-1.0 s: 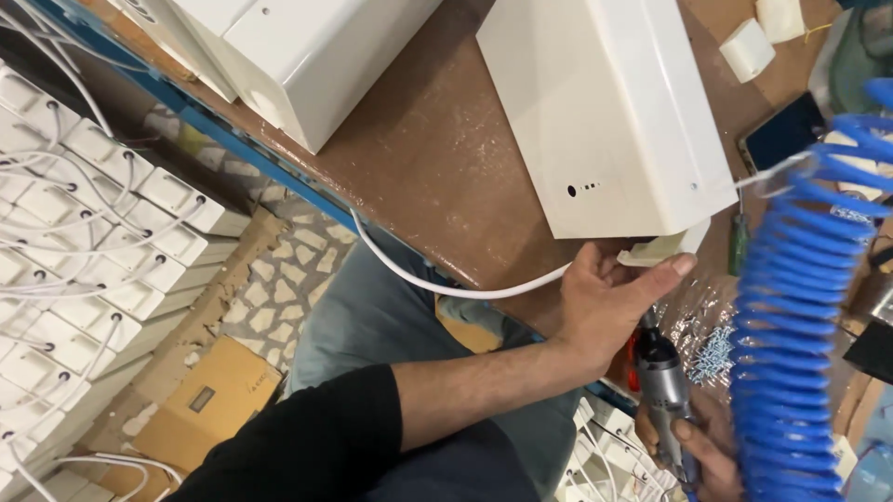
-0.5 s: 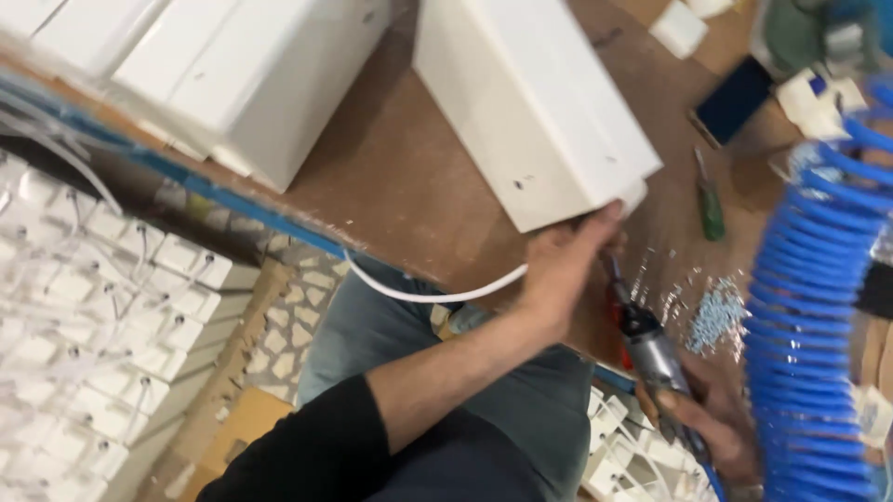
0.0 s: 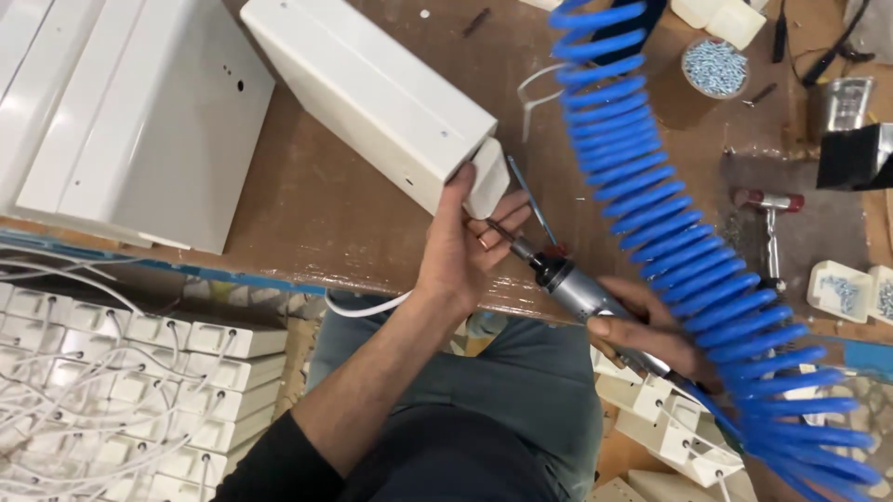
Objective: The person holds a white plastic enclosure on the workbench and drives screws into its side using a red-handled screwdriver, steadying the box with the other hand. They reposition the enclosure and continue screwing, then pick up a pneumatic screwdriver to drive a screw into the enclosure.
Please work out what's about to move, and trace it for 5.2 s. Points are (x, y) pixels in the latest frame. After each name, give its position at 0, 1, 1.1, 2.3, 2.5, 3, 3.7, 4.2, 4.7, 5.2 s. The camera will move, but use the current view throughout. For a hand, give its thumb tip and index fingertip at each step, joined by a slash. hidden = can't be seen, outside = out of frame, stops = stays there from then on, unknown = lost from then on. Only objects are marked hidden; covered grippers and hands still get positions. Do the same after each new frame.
silver pneumatic screwdriver: (586, 298) (581, 282) (584, 280) (574, 288) (576, 288) (579, 280) (577, 283) (629, 325) (654, 230) (599, 158)
blue coiled air hose: (656, 230) (613, 229) (653, 194) (684, 206) (694, 217) (650, 246) (624, 244) (535, 254) (600, 205) (554, 156)
left hand: (463, 172)/(503, 187) (472, 174)/(498, 178) (473, 175)/(495, 178) (475, 176)/(490, 173) (475, 176)/(490, 174) (478, 177)/(498, 179) (485, 180)/(502, 184) (479, 178)/(499, 178) (504, 215)/(507, 208) (493, 230)/(498, 218)
right hand: (595, 326)/(580, 299) (585, 295)/(574, 290) (588, 286)/(576, 296) (573, 280)/(558, 289) (580, 276)/(554, 286) (563, 324)/(586, 260) (621, 275)/(622, 295) (611, 361)/(617, 304) (584, 224)/(591, 208) (583, 178)/(599, 149)

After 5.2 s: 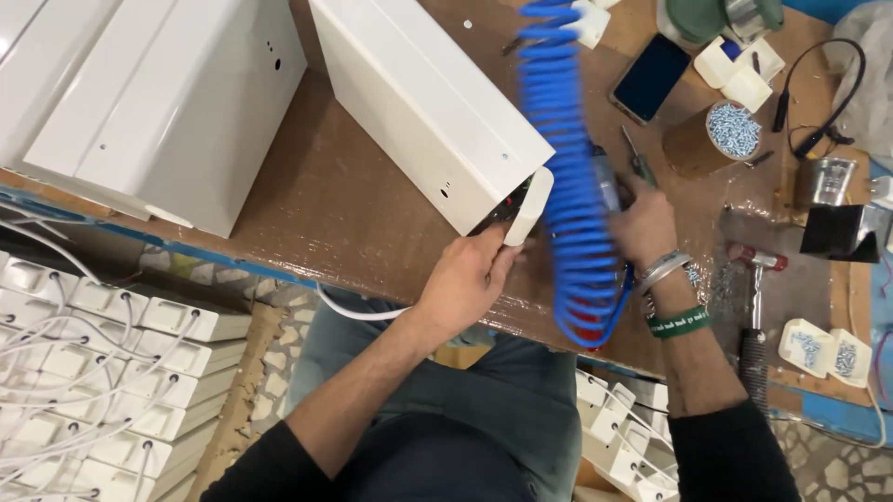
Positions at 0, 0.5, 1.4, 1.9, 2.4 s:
white plastic enclosure: (427, 112) (420, 109) (423, 113) (466, 89) (466, 89)
silver pneumatic screwdriver: (606, 188) (602, 191) (602, 191) (602, 191) (591, 168)
blue coiled air hose: (569, 181) (552, 173) stops
white end cap with cable: (529, 206) (526, 202) (538, 204) (548, 186) (548, 186)
left hand: (515, 248)/(521, 237) (526, 242)/(509, 242) (486, 258)/(493, 243) unknown
right hand: (594, 207)/(611, 181) (622, 185)/(633, 167) (514, 215)/(546, 172) (606, 261)/(648, 233) (575, 206)/(613, 189)

